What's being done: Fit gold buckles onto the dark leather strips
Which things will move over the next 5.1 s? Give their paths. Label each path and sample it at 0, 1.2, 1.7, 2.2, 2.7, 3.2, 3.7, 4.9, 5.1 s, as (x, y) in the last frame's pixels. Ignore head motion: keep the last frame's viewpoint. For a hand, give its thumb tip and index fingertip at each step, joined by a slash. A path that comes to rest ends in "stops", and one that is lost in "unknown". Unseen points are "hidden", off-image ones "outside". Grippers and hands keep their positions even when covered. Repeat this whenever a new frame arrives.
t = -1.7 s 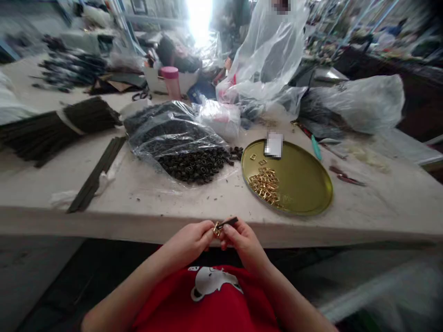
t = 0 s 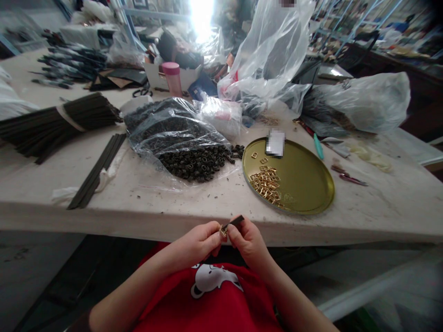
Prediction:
dark leather strip: (227, 226) (217, 223) (211, 229) (213, 232) (217, 231) (219, 232) (219, 229) (213, 229) (212, 228)
gold buckle: (224, 231) (221, 219) (220, 224) (220, 227) stops
left hand: (226, 232)/(221, 248) (223, 225)/(228, 223) (223, 229)/(230, 230) (223, 232)/(229, 227) (222, 234)/(228, 224) (221, 234)/(227, 224) (223, 232)/(226, 226) (215, 231)/(219, 212) (215, 229)/(218, 209)
right hand: (228, 226)/(229, 233) (232, 222)/(225, 224) (226, 225)/(225, 227) (230, 221)/(221, 230) (225, 228)/(222, 230) (222, 229)/(227, 227) (227, 224)/(228, 228) (226, 229)/(223, 217) (226, 228)/(222, 217)

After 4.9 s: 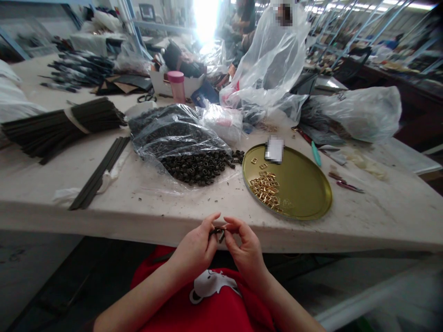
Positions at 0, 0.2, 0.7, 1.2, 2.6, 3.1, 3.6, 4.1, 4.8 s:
dark leather strip: (213, 232) (212, 231) (215, 227) (220, 225) (214, 212) (212, 204) (213, 206) (208, 207) (189, 222)
gold buckle: (221, 233) (221, 231) (220, 224) (222, 223) (228, 211) (224, 205) (223, 207) (219, 205) (216, 212)
small dark leather loop: hidden hidden hidden hidden hidden hidden (239, 153) (228, 185) (221, 209)
left hand: (215, 235)/(219, 216) (215, 232)/(219, 213) (218, 230)/(220, 207) (220, 230)/(225, 206) (226, 212)/(227, 217) (222, 203)/(222, 211) (222, 206)/(221, 214) (219, 204)/(220, 212) (214, 212)/(213, 219)
right hand: (226, 233)/(223, 221) (227, 232)/(222, 220) (223, 228)/(219, 214) (224, 222)/(218, 215) (234, 201)/(227, 202) (260, 158)/(257, 158) (238, 158)/(237, 160) (227, 189)/(227, 181) (219, 214)/(226, 211)

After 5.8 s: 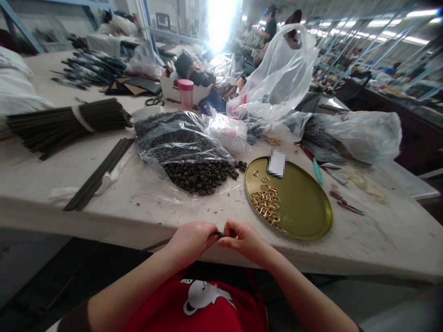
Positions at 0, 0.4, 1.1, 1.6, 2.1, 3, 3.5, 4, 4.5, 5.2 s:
dark leather strip: (186, 237) (212, 240) (188, 235) (209, 228) (208, 228) (198, 248) (215, 246) (212, 254) (212, 263) (218, 267)
gold buckle: hidden hidden hidden hidden hidden (230, 238) (232, 248) (235, 258) (237, 269) (240, 271)
small dark leather loop: (221, 234) (218, 239) (220, 223) (217, 224) (214, 224) (219, 236) (219, 245) (219, 255) (220, 261) (222, 267)
left hand: (217, 235)/(212, 241) (219, 241)/(216, 246) (220, 224)/(218, 227) (215, 227)/(217, 228) (213, 228)/(213, 221) (216, 235)/(212, 243) (216, 249)/(215, 256) (215, 260)/(221, 259) (223, 264)/(220, 262) (225, 263)/(218, 276)
right hand: (219, 241)/(229, 240) (220, 237)/(218, 238) (222, 223)/(221, 222) (219, 224)/(219, 223) (217, 227)/(215, 227) (221, 244)/(219, 238) (222, 249)/(224, 248) (225, 253)/(227, 253) (223, 268)/(217, 254) (227, 266)/(219, 242)

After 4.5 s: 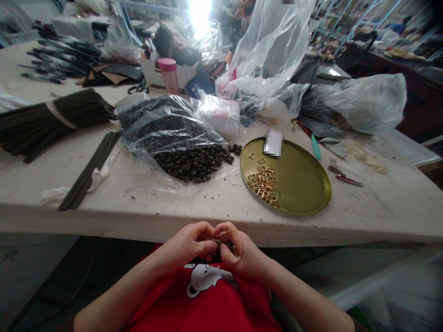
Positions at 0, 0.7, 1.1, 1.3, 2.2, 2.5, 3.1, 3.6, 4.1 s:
dark leather strip: (209, 246) (215, 249) (217, 250) (216, 246) (214, 223) (188, 202) (186, 199) (184, 196) (184, 196)
gold buckle: (234, 249) (236, 250) (237, 253) (227, 246) hidden hidden hidden hidden (225, 193)
small dark leather loop: (217, 243) (220, 248) (220, 248) (220, 248) (214, 211) (213, 202) (218, 197) (218, 195) (218, 193)
dark leather strip: hidden hidden hidden hidden hidden hidden (84, 159) (188, 222) (179, 223)
left hand: (219, 246)/(217, 244) (221, 244)/(216, 257) (225, 255)/(224, 265) (217, 249)/(214, 260) (205, 222)/(207, 228) (182, 186)/(182, 190) (75, 162)/(77, 166) (193, 225)/(197, 221) (197, 199)/(202, 195)
right hand: (221, 249)/(214, 237) (225, 248)/(215, 226) (222, 251)/(216, 233) (216, 255)/(214, 242) (212, 223)/(208, 224) (212, 208)/(213, 200) (216, 205)/(217, 190) (215, 187)/(214, 193) (211, 167)/(212, 167)

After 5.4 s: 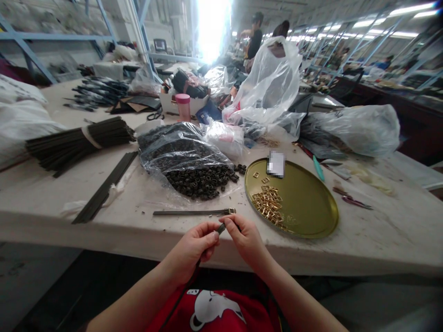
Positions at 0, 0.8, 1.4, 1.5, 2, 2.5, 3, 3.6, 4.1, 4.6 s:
dark leather strip: (198, 262) (170, 231) (215, 246) (216, 244) (216, 242) (222, 244) (218, 248) (219, 239) (221, 246) (212, 239)
small dark leather loop: (224, 224) hidden hidden hidden (223, 230) (227, 239) (222, 240) (219, 241) (220, 250) hidden
left hand: (223, 233)/(223, 230) (128, 210)/(117, 212) (220, 252)/(216, 259) (221, 248)/(215, 254) (231, 235)/(225, 243) (228, 247)/(227, 250) (225, 248)/(225, 246) (220, 242)/(223, 240) (222, 248)/(226, 243) (218, 239)/(221, 241)
right hand: (226, 220)/(220, 222) (226, 248)/(230, 258) (228, 229)/(232, 243) (228, 225)/(230, 237) (222, 233)/(217, 231) (230, 231)/(229, 250) (226, 241)/(221, 238) (220, 246)/(221, 248) (224, 250)/(224, 258) (231, 240)/(228, 231)

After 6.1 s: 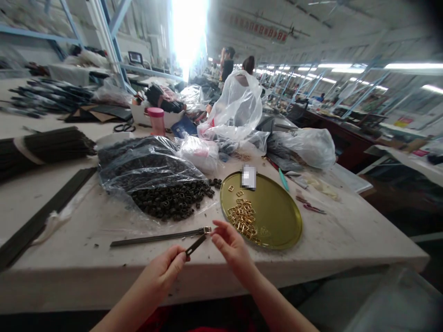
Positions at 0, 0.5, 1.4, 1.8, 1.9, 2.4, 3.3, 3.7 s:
dark leather strip: (190, 251) (189, 243) (187, 246) (183, 253) (179, 250) (180, 252) (184, 250) (184, 252)
gold buckle: hidden (237, 206) (226, 214) (196, 257) (191, 256) (194, 251) stops
left hand: (190, 255)/(189, 266) (190, 243)/(192, 249) (193, 250)/(187, 264) (194, 257)/(192, 265) (189, 254)/(188, 262) (191, 253)/(192, 260) (195, 252)/(196, 257) (194, 256)/(195, 261)
right hand: (213, 236)/(213, 223) (238, 204)/(237, 204) (226, 213)/(226, 216) (197, 252)/(194, 252) (196, 255)/(193, 250) (196, 253)/(193, 251) (199, 249)/(197, 251) (198, 253)/(197, 256)

